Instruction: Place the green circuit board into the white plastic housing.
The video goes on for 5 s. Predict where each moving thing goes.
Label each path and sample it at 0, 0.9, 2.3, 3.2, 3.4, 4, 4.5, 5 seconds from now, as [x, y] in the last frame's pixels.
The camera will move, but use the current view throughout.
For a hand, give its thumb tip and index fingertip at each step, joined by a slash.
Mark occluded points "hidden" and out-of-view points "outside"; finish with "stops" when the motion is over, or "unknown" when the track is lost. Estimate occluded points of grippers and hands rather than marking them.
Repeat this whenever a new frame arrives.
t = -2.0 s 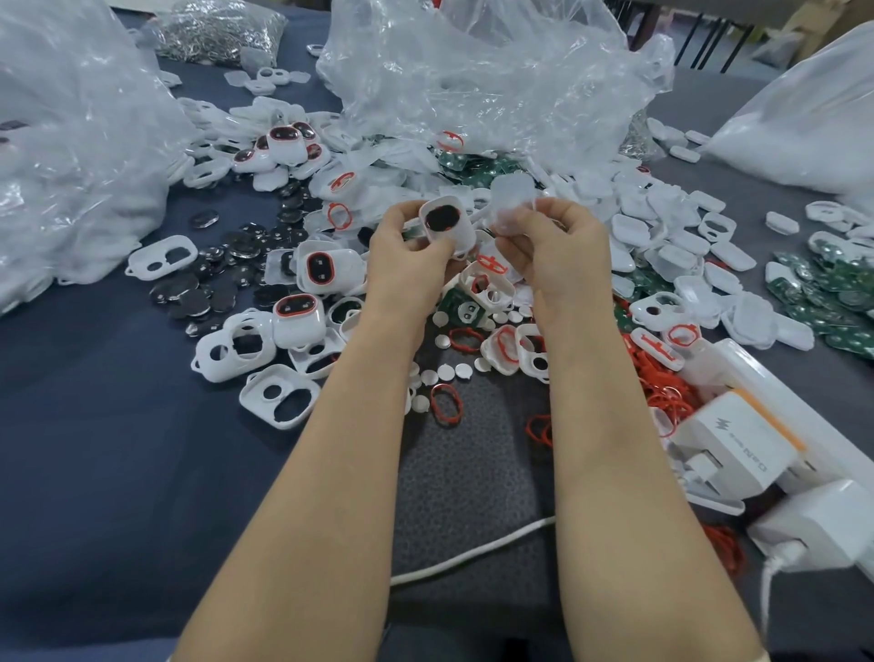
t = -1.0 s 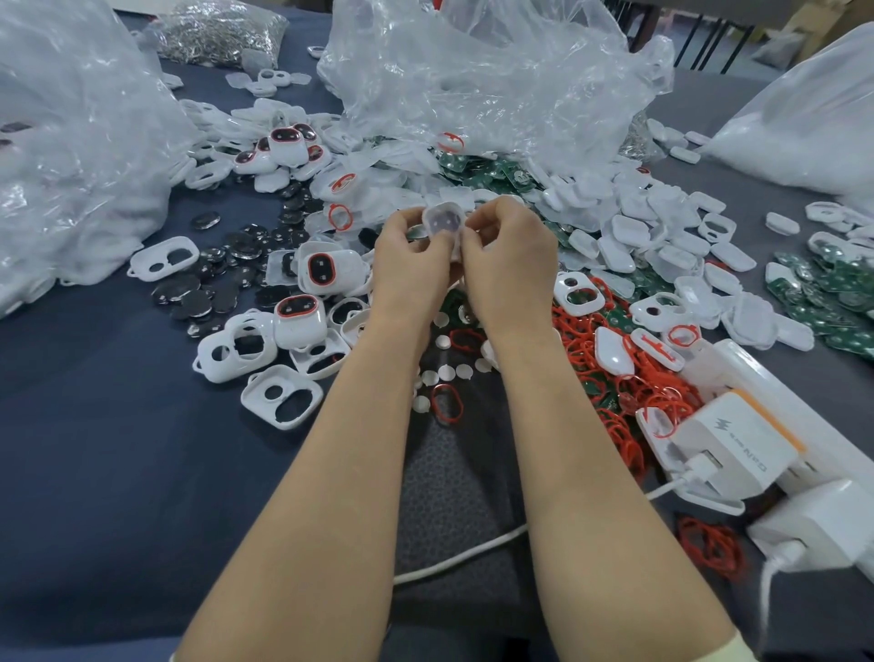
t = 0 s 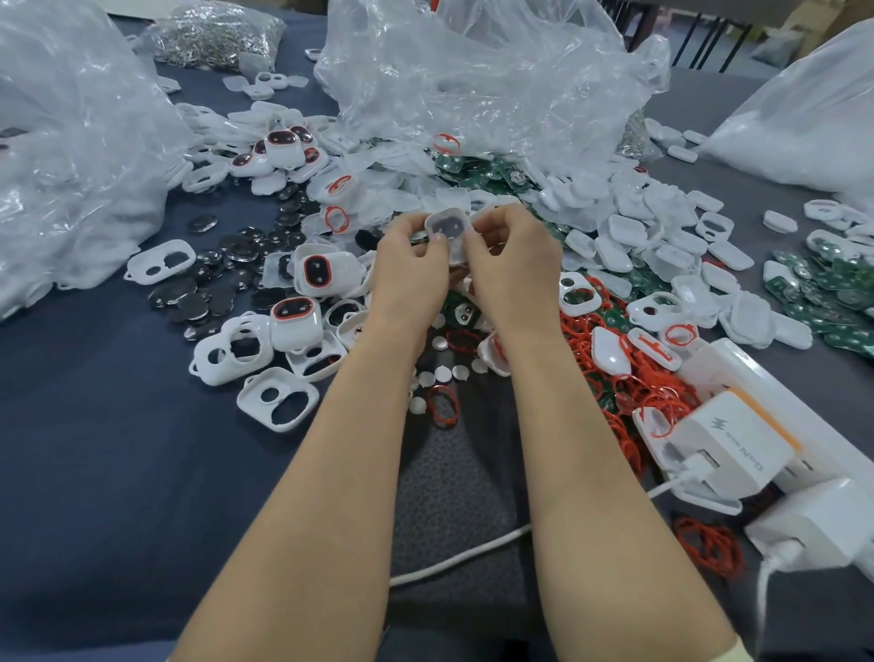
white plastic housing with black window: [448, 232] [450, 233] [450, 232] [479, 254] [480, 255] [478, 251] [471, 243] [471, 245]
green circuit board: hidden hidden [491, 265] [483, 247] [482, 243] [477, 248] [469, 241] [470, 244]
left hand: [438, 236]/[448, 219] [447, 238]/[445, 222] [419, 211]/[441, 208] [448, 210]/[480, 223] [447, 210]/[481, 224] [474, 244]/[476, 231] [466, 252]/[472, 228] [464, 249]/[475, 225]
right hand: [467, 220]/[473, 223] [471, 218]/[468, 232] [493, 243]/[502, 250] [489, 219]/[493, 216] [491, 217]/[493, 214] [482, 222]/[485, 218] [481, 224]/[469, 227] [483, 224]/[470, 227]

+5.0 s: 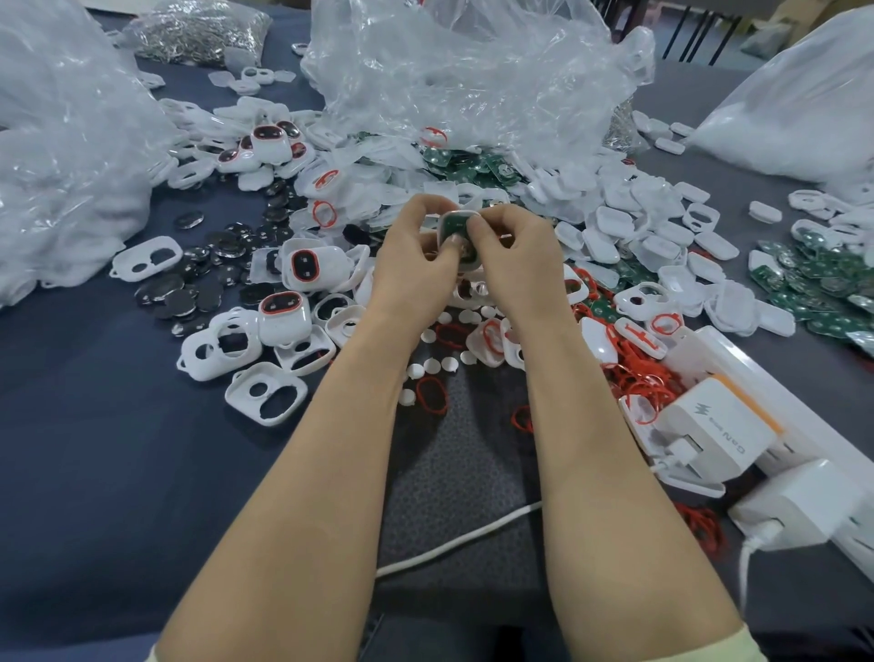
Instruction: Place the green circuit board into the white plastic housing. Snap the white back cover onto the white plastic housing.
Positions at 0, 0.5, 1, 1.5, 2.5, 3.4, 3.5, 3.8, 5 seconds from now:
white plastic housing with black window: [460, 236] [445, 229] [451, 234] [449, 227] [199, 141] [409, 196] [414, 200] [434, 209] [448, 225]
translucent plastic insert: hidden hidden hidden [448, 222] [194, 138] [408, 194] [413, 197] [432, 206] [446, 222]
green circuit board: [459, 233] [445, 229] [451, 232] [488, 209] hidden [202, 213] stops
left hand: [453, 240]/[464, 215] [456, 243]/[442, 208] [463, 237]/[450, 212] [457, 234]/[444, 208] [194, 137]/[177, 130] [406, 193]/[397, 178] [412, 196]/[403, 181] [431, 210]/[420, 193] [444, 227]/[437, 207]
right hand: [472, 215]/[460, 218] [475, 217]/[462, 204] [465, 225]/[464, 208] [507, 199]/[503, 188] [282, 161]/[272, 148] [474, 173]/[478, 161] [491, 162]/[483, 156] [471, 187]/[467, 180] [498, 196]/[496, 177]

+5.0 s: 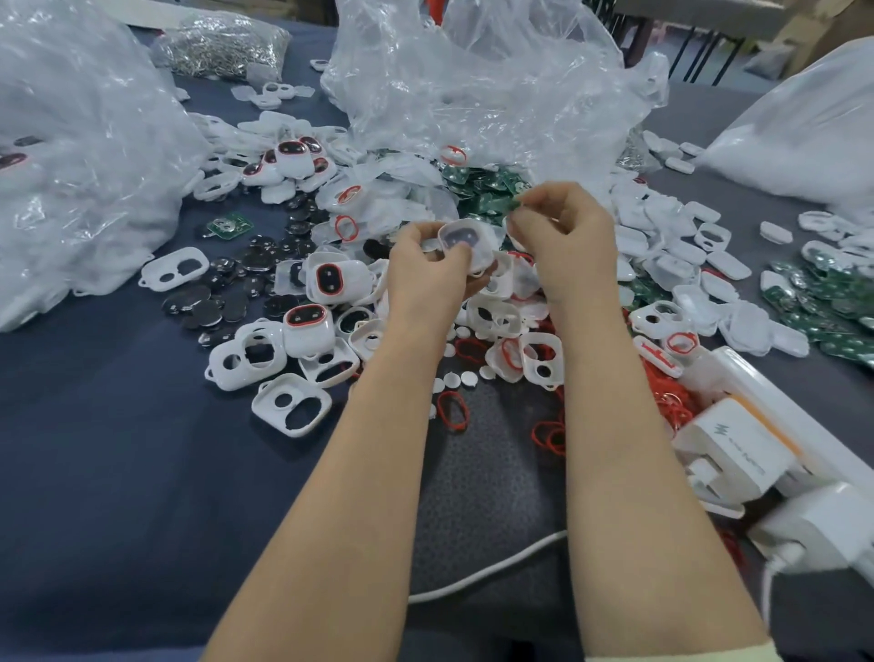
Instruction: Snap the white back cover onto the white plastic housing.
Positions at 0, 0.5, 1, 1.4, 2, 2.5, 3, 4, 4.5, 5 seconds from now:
white plastic housing with black window: [467, 244] [465, 248] [466, 248] [474, 253] [483, 267] [482, 269] [482, 269] [477, 248] stops
green circuit board: [515, 207] [492, 233] [523, 216] [520, 212] [491, 254] [483, 262] [481, 263] [476, 244] stops
left hand: [463, 246]/[457, 227] [463, 249]/[453, 231] [463, 248]/[459, 228] [470, 253]/[466, 233] [448, 222]/[483, 240] [447, 220]/[485, 242] [447, 220]/[486, 240] [471, 253]/[472, 228] [462, 248]/[471, 232] [469, 250]/[472, 232]
right hand: [516, 218]/[516, 200] [504, 245]/[509, 191] [527, 226]/[525, 220] [527, 225]/[539, 215] [510, 231]/[480, 224] [498, 239]/[469, 236] [494, 240]/[465, 233] [498, 229]/[485, 225] [502, 232]/[486, 227] [486, 242]/[482, 233]

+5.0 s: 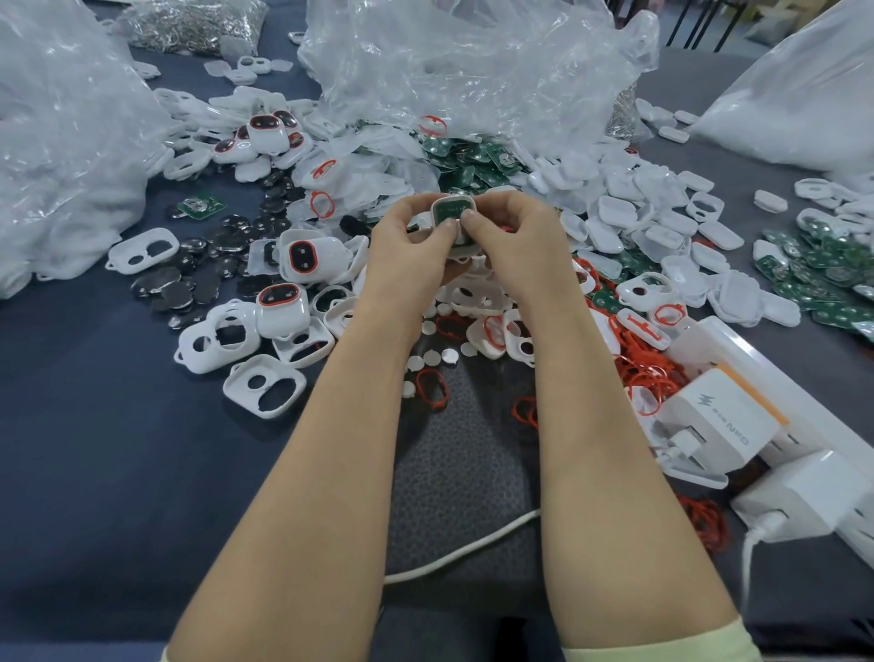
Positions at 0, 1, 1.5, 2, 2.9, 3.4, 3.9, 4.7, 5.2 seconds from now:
white plastic housing with black window: [455, 222] [449, 213] [441, 215] [440, 216] [446, 217] [448, 217] [442, 215] [439, 214] [430, 215]
green circuit board: [455, 218] [446, 210] [438, 212] [438, 213] [444, 215] [447, 214] [439, 209] [437, 212] hidden
white back cover: hidden hidden hidden [562, 214] [494, 183] [491, 198] [478, 200] [484, 191] [435, 203]
left hand: [448, 221]/[450, 202] [448, 215]/[437, 190] [439, 212]/[432, 195] [439, 211]/[430, 195] [445, 214]/[437, 196] [447, 215]/[438, 195] [445, 213]/[436, 194] [433, 214]/[429, 196] [411, 215]/[419, 193]
right hand: [465, 212]/[462, 204] [578, 239]/[593, 218] [563, 248]/[563, 225] [562, 216]/[554, 230] [509, 190]/[507, 177] [504, 199]/[496, 177] [496, 204]/[501, 167] [498, 194]/[505, 186] [453, 205]/[462, 209]

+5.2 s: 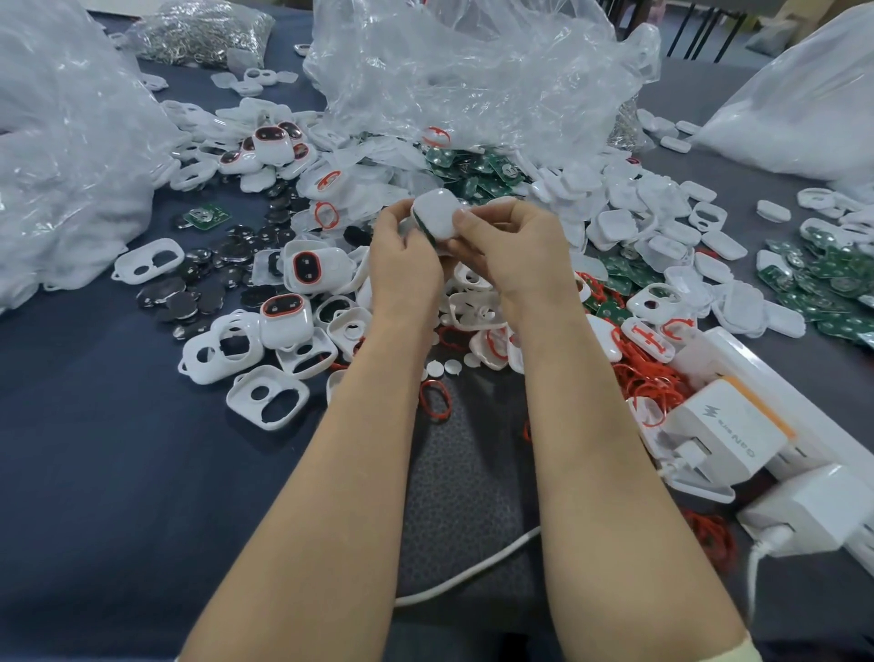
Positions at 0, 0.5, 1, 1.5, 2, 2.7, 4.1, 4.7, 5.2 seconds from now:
white plastic housing with black window: [434, 227] [435, 228] [458, 233] [465, 240] [475, 232] [468, 225] [459, 207] [466, 216] [453, 222]
white back cover: [440, 214] [439, 220] [461, 227] [468, 236] [476, 227] [471, 221] hidden hidden hidden
left hand: [416, 226]/[424, 205] [412, 213]/[427, 202] [437, 215]/[451, 206] [442, 223]/[459, 214] [480, 229]/[478, 203] [468, 237]/[467, 191] [435, 216]/[444, 214] [452, 210]/[449, 210] [443, 212]/[433, 207]
right hand: [457, 217]/[466, 221] [456, 221]/[464, 233] [472, 224]/[474, 219] [480, 209]/[471, 219] [492, 204]/[470, 208] [471, 206]/[455, 207] [452, 230]/[457, 216] [474, 221]/[474, 219] [462, 232]/[459, 226]

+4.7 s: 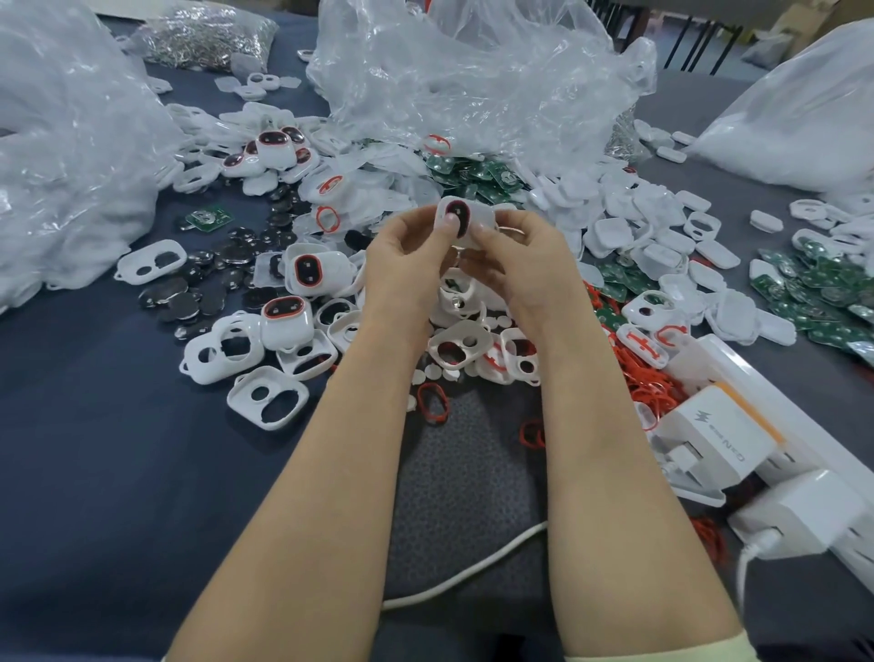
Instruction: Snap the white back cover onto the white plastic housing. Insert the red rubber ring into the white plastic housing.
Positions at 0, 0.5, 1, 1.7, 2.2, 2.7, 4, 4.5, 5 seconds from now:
white plastic housing with black window: [464, 221] [451, 227] [457, 227] [454, 222] [121, 131] [45, 166] hidden hidden hidden
empty white plastic housing: hidden hidden hidden hidden hidden hidden [462, 225] [457, 217] [464, 193]
left hand: [451, 215]/[448, 215] [442, 217]/[433, 212] [447, 220]/[439, 214] [446, 217]/[444, 206] [17, 122]/outside outside [442, 211]/[444, 214] [449, 222]/[449, 210] [461, 208]/[463, 202]
right hand: [472, 227]/[472, 224] [460, 237]/[458, 231] [465, 243]/[460, 235] [460, 230]/[458, 226] [128, 138]/[135, 126] [64, 156]/[69, 131] [550, 275]/[548, 269] [542, 226]/[539, 221] [514, 201]/[506, 191]

